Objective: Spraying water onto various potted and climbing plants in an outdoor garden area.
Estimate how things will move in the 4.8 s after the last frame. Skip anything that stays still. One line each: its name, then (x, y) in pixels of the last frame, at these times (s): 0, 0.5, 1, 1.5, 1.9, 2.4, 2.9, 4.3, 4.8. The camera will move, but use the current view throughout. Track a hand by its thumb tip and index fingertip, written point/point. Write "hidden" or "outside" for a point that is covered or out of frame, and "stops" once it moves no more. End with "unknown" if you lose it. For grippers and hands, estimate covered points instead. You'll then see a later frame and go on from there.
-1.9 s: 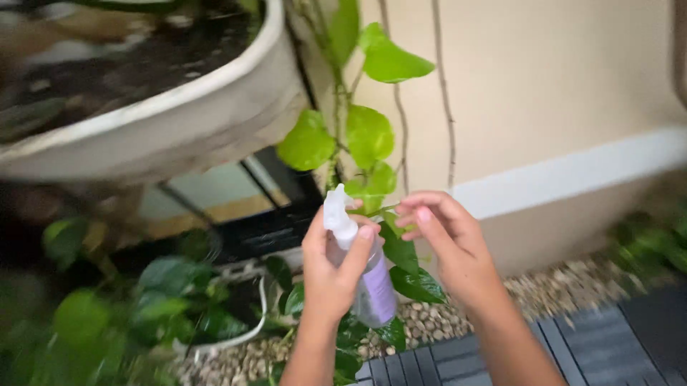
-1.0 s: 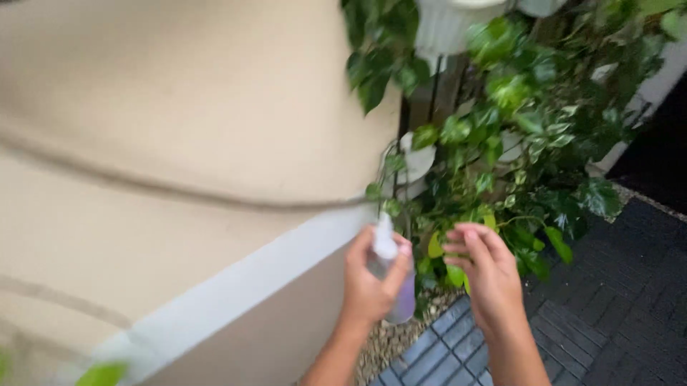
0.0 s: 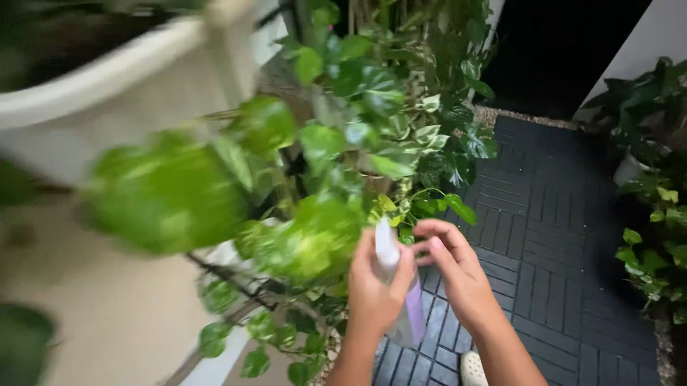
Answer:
clear spray bottle with purple label: (399, 289) (507, 202) (538, 144) (534, 69) (542, 40) outside outside (544, 34) (568, 55)
left hand: (413, 251)/(401, 241) (494, 168)/(462, 151) (562, 178)/(532, 153) (553, 100)/(530, 82) (559, 68)/(534, 52) (579, 13)/(545, 2) outside (565, 42)/(531, 55) (590, 61)/(559, 65)
right hand: (431, 238)/(419, 227) (496, 180)/(487, 172) (537, 111)/(519, 112) (532, 40)/(526, 32) (540, 13)/outside outside outside (542, 16)/(527, 16) (572, 46)/(556, 45)

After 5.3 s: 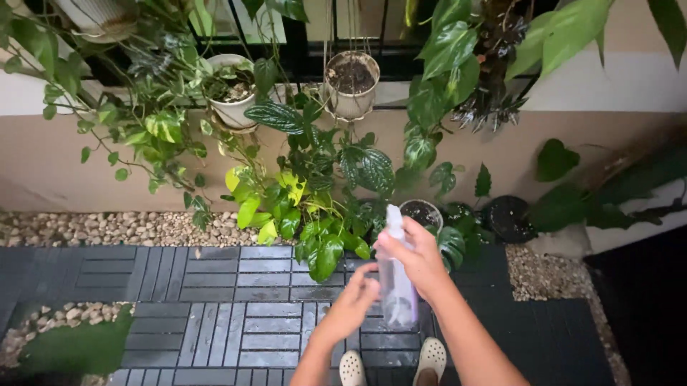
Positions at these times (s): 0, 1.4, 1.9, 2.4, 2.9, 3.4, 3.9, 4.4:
clear spray bottle with purple label: (396, 272) (314, 177) (247, 160) (212, 172) (187, 170) (231, 199) (249, 197) (262, 206)
left hand: (383, 299)/(381, 270) (313, 158)/(292, 152) (240, 138)/(231, 132) (198, 136)/(166, 117) (192, 147)/(143, 114) (228, 173)/(187, 146) (242, 171)/(219, 162) (258, 178)/(247, 177)
right hand: (381, 236)/(383, 229) (292, 155)/(294, 146) (267, 130)/(250, 131) (239, 171)/(228, 181) (228, 161)/(223, 163) (234, 211)/(249, 194) (252, 227)/(257, 207) (268, 234)/(261, 224)

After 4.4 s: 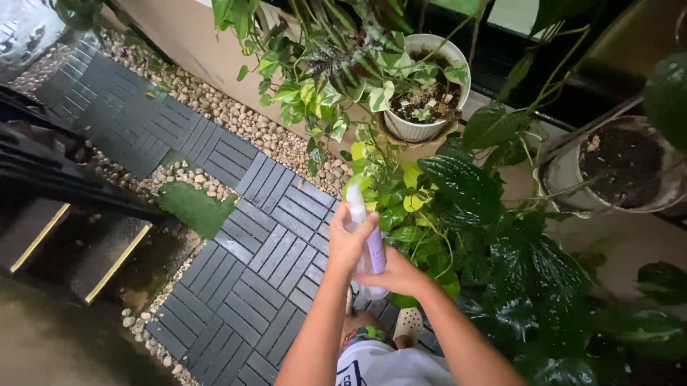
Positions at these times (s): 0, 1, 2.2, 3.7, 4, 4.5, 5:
clear spray bottle with purple label: (367, 247) (401, 230) (250, 103) outside (133, 42) (172, 46) (173, 91)
left hand: (378, 218)/(368, 204) (397, 180)/(412, 184) (254, 157)/(280, 117) (126, 16)/(162, 11) (171, 45)/(201, 56) (191, 33)/(218, 58) (170, 10)/(198, 20)
right hand: (358, 282)/(357, 256) (396, 207)/(405, 164) (226, 69)/(251, 41) outside outside outside (169, 48)/(198, 24)

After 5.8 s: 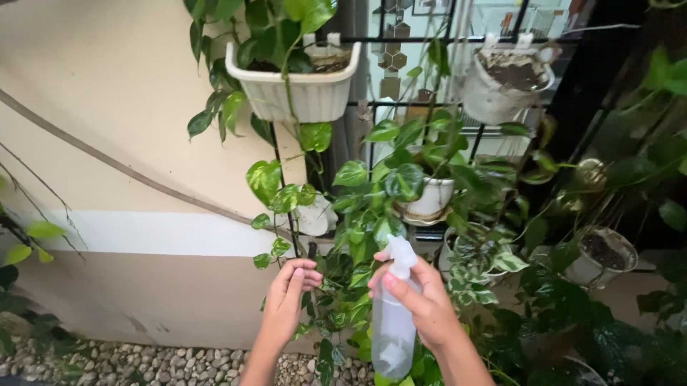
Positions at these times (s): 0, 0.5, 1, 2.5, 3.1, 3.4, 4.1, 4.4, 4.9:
clear spray bottle with purple label: (395, 313) (327, 224) (394, 147) (610, 345) outside outside outside outside (665, 376)
left hand: (300, 270)/(313, 267) (238, 252)/(253, 250) (231, 241)/(246, 240) (501, 369)/(508, 353) outside/(538, 376) outside outside outside (681, 366)/(610, 321)
right hand: (386, 279)/(379, 260) (328, 187)/(332, 177) (415, 34)/(411, 58) (637, 312)/(602, 291) (546, 360)/(533, 354) (525, 377)/(524, 361) (635, 353)/(634, 323) (664, 356)/(656, 316) (622, 341)/(626, 313)

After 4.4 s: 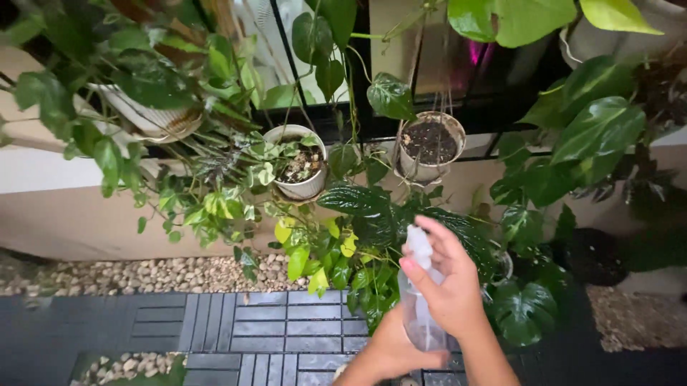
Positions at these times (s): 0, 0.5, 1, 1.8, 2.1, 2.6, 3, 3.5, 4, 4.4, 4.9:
clear spray bottle with purple label: (422, 295) (398, 283) (398, 304) (388, 306) (384, 319) (387, 320) (412, 307) (427, 329) (466, 317) (500, 305) (604, 190)
left hand: (439, 359)/(437, 308) (406, 274)/(372, 231) (426, 289)/(399, 276) (397, 286)/(365, 254) (385, 290)/(346, 251) (388, 298)/(358, 255) (423, 306)/(399, 268) (442, 315)/(433, 307) (494, 312)/(460, 235) (529, 296)/(488, 215) (659, 143)/(580, 49)
right hand: (405, 264)/(419, 222) (373, 252)/(390, 221) (434, 278)/(421, 235) (381, 337)/(388, 312) (379, 345)/(384, 300) (393, 363)/(390, 310) (392, 347)/(408, 308) (406, 356)/(426, 315) (427, 334)/(462, 300) (461, 326)/(501, 289) (546, 243)/(574, 205)

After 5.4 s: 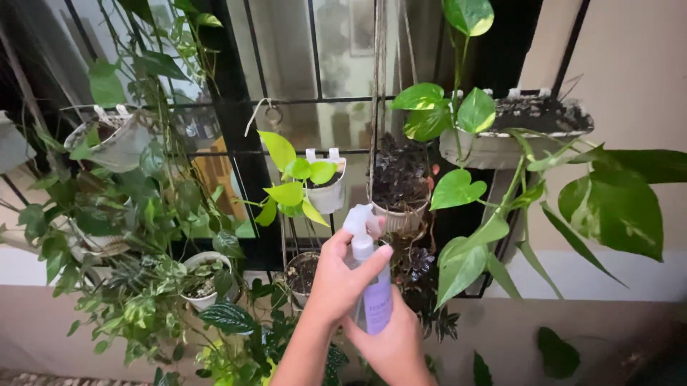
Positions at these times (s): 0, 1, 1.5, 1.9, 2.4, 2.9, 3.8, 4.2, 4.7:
clear spray bottle with purple label: (371, 277) (190, 369) outside outside outside outside outside outside outside
left hand: (385, 254)/(381, 222) (186, 324)/(185, 319) outside outside outside outside outside outside outside
right hand: (342, 317)/(369, 283) outside/(243, 333) (118, 341)/(120, 327) (95, 355)/(96, 352) (19, 313)/(20, 317) outside outside outside outside

